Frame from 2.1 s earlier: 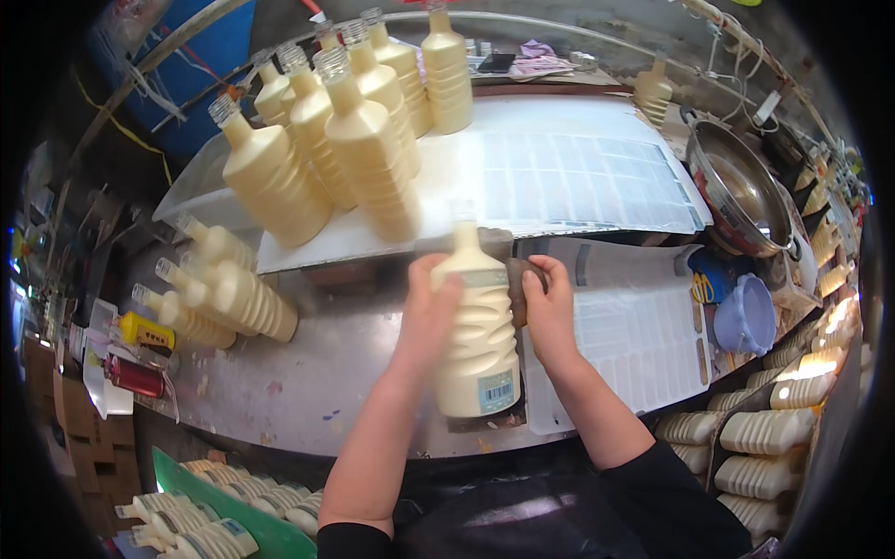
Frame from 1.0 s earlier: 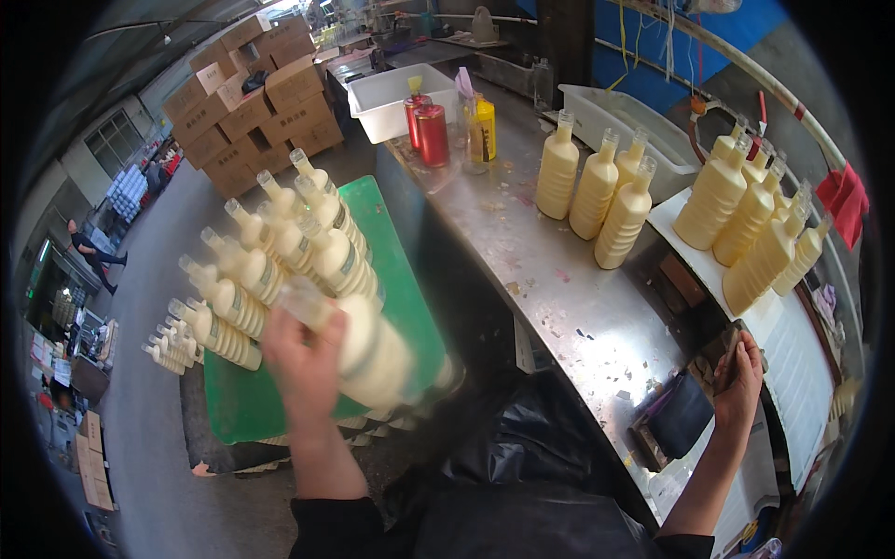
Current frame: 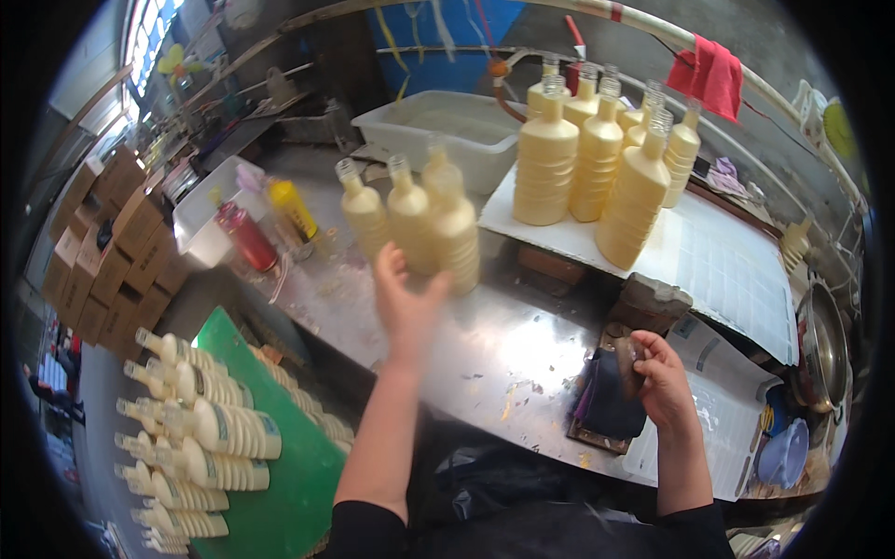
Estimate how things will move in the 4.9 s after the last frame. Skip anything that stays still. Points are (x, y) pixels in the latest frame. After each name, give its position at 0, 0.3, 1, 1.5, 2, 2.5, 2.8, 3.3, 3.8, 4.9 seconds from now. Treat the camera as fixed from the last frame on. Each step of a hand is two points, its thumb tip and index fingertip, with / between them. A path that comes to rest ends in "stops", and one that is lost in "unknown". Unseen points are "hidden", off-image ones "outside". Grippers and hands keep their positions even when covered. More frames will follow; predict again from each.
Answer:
cream ribbed bottle: (454, 240) (446, 243) (634, 352) (628, 357) (630, 357) (624, 355) (628, 354) (618, 353) (622, 355) (647, 353)
brown scraper card: (628, 366) (649, 379) (638, 437) (697, 480) (719, 435) (670, 493) (700, 481) (664, 526) (675, 505) hidden
long grey-green label strip: hidden hidden hidden (704, 348) (704, 348) (704, 348) (704, 348) (704, 348) (704, 348) (669, 461)
tan label strip: (755, 433) (755, 433) (755, 433) (755, 433) (755, 433) (755, 433) (751, 428) (706, 474) (722, 465) (714, 473)
left hand: (429, 278)/(379, 248) (465, 250)/(429, 234) (629, 328)/(622, 317) (614, 376)/(601, 323) (623, 373)/(599, 320) (618, 370)/(596, 318) (624, 366)/(600, 316) (610, 362)/(596, 317) (618, 367)/(596, 320) (650, 436)/(665, 420)
right hand: (634, 365)/(629, 333) (657, 381)/(655, 350) (644, 383)/(654, 358) (720, 451)/(728, 446) (745, 416)/(750, 411) (695, 473)/(701, 461) (724, 459)/(731, 440) (690, 496)/(685, 506) (697, 471)/(700, 465) (641, 493)/(646, 479)

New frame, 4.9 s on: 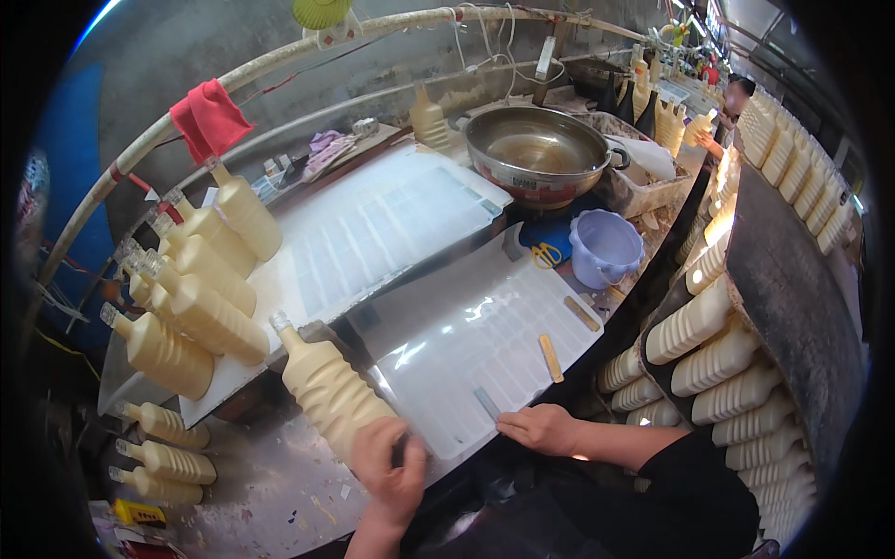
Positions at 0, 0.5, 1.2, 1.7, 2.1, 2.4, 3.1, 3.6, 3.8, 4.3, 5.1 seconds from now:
brown scraper card: hidden (494, 455) (501, 434) (458, 439) (418, 433) (390, 409) (377, 393) (379, 388) (378, 389) (380, 390) (391, 372)
long grey-green label strip: (487, 405) (462, 425) (413, 427) (374, 418) (341, 409) (312, 388) (305, 376) (307, 373) (307, 373) (310, 374) (319, 375)
left hand: (414, 440)/(403, 425) (463, 422)/(450, 413) (396, 440)/(387, 424) (349, 430)/(343, 420) (320, 423)/(321, 427) (298, 401)/(301, 403) (292, 391)/(294, 392) (284, 385)/(295, 373) (298, 381)/(299, 374) (302, 382)/(298, 375) (300, 389)/(293, 379)
right hand: (510, 433)/(498, 423) (457, 408)/(459, 428) (445, 408)/(418, 382) (397, 416)/(399, 419) (362, 398)/(367, 399) (337, 376)/(344, 375) (332, 363)/(339, 362) (337, 359)/(344, 359) (335, 361)/(343, 360) (334, 362)/(343, 360) (346, 343)/(355, 349)

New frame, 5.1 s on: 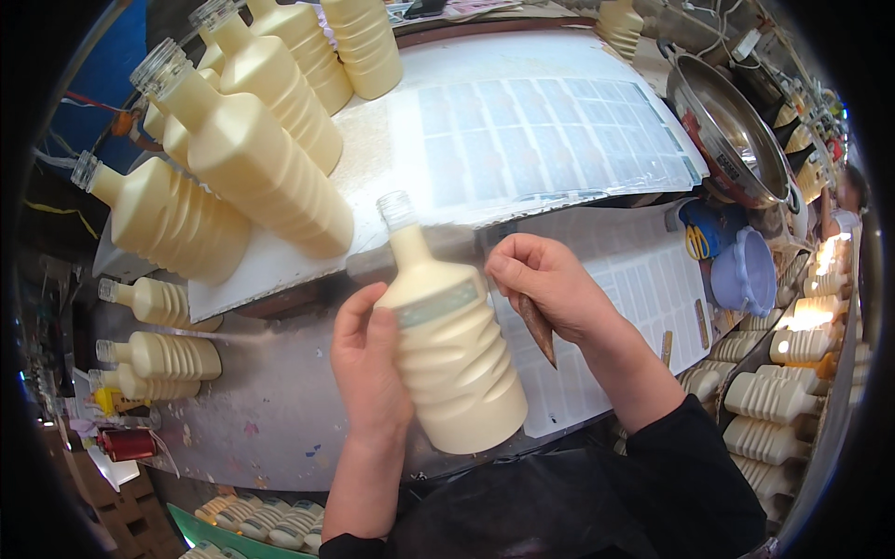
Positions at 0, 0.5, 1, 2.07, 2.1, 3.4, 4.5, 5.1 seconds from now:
brown scraper card: (537, 328) (520, 351) (533, 345) (538, 384) (538, 383) (517, 363) (522, 354) (375, 250)
left hand: (390, 309)/(380, 288) (397, 309)/(381, 287) (432, 352)/(360, 291) (465, 359)/(404, 300) (469, 357)/(404, 299) (373, 313)/(374, 291) (379, 304)/(385, 288) (364, 302)/(394, 278)
right hand: (486, 264)/(491, 274) (465, 284)/(479, 272) (492, 268)/(470, 270) (517, 314)/(483, 280) (518, 313)/(483, 280) (467, 284)/(468, 273) (462, 278)/(475, 270) (379, 271)/(382, 227)

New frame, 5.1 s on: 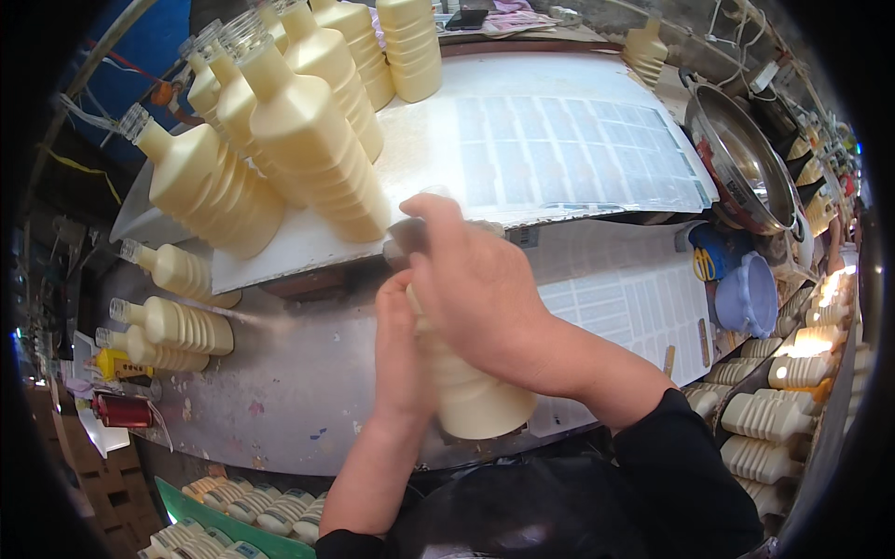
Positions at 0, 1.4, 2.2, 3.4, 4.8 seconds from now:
cream ribbed bottle: (468, 356) (473, 346) (477, 345) (471, 339) (465, 338)
brown scraper card: (411, 238) (453, 224) (482, 237) (450, 221) (505, 230)
long grey-green label strip: hidden (457, 293) (457, 292) (444, 295) (443, 279)
left hand: (392, 288)/(420, 270) (502, 346)/(422, 288) (462, 294)/(423, 276) (490, 359)/(409, 302) (461, 353)/(391, 282)
right hand: (413, 257)/(419, 217) (462, 226)/(462, 184) (493, 231)/(497, 193) (467, 224)/(467, 189) (502, 243)/(512, 203)

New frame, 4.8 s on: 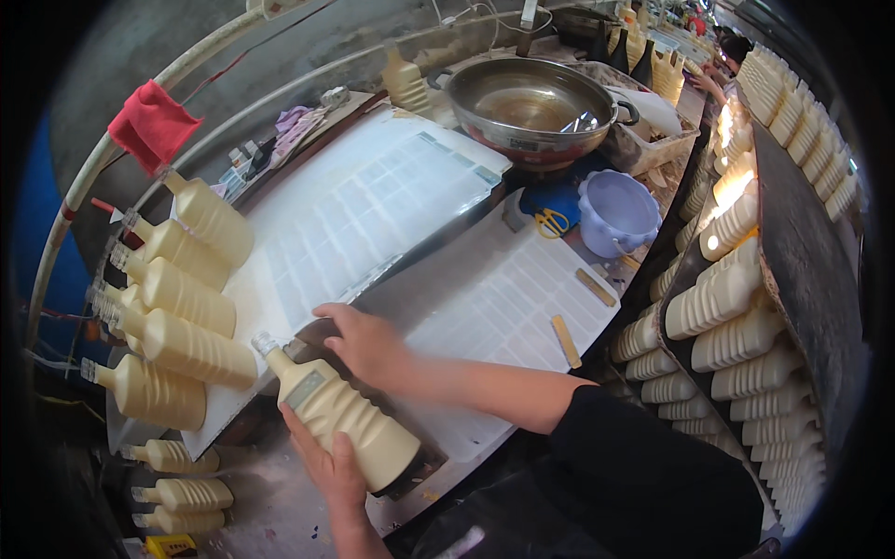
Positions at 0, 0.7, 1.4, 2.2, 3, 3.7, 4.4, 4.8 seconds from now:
brown scraper card: (320, 334) (467, 337) (425, 366) (438, 378) (439, 423) (441, 484) (449, 471) (454, 464)
blue barcode label: hidden hidden hidden hidden (506, 404) (382, 442) (386, 450) (388, 454)
left hand: (341, 433)/(278, 407) (364, 452)/(303, 435) (382, 454)/(316, 439) (375, 454)/(311, 437) (389, 464)/(320, 453) (389, 472)/(330, 454) (363, 456)/(332, 442) (376, 463)/(332, 447)
right hand: (323, 344)/(314, 312) (423, 296)/(431, 312) (394, 343)/(392, 339) (410, 357)/(400, 344) (533, 421)/(511, 403) (414, 456)/(406, 450) (422, 478)/(403, 464) (395, 447)/(396, 402)

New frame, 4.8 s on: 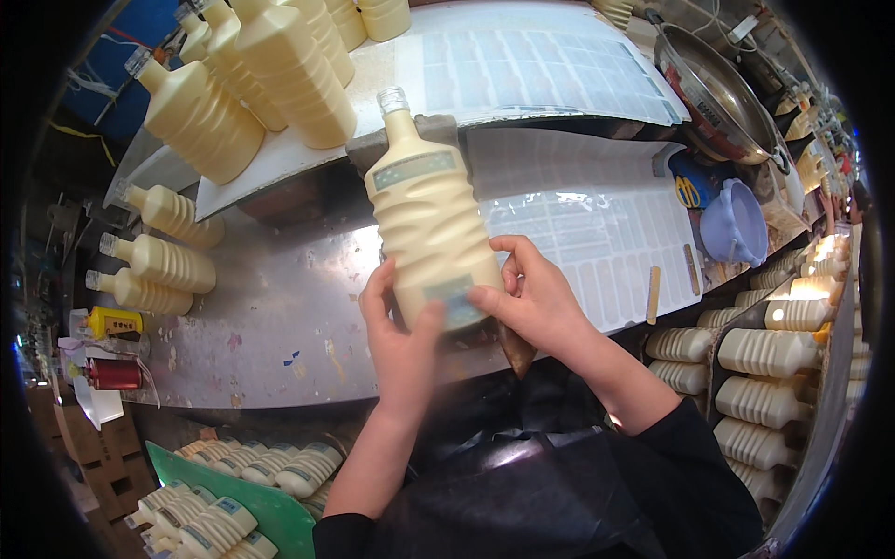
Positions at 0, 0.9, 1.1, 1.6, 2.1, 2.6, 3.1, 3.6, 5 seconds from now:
brown scraper card: (516, 349) (516, 352) (518, 350) (517, 354) (517, 353) (517, 354) (515, 355) (516, 351) (489, 250)
right hand: (470, 296)/(492, 251) (468, 297)/(490, 250) (472, 293)/(488, 249) (470, 299)/(488, 252) (470, 299)/(487, 250) (467, 300)/(489, 251) (467, 301)/(491, 250) (477, 287)/(492, 252) (506, 262)/(499, 237)

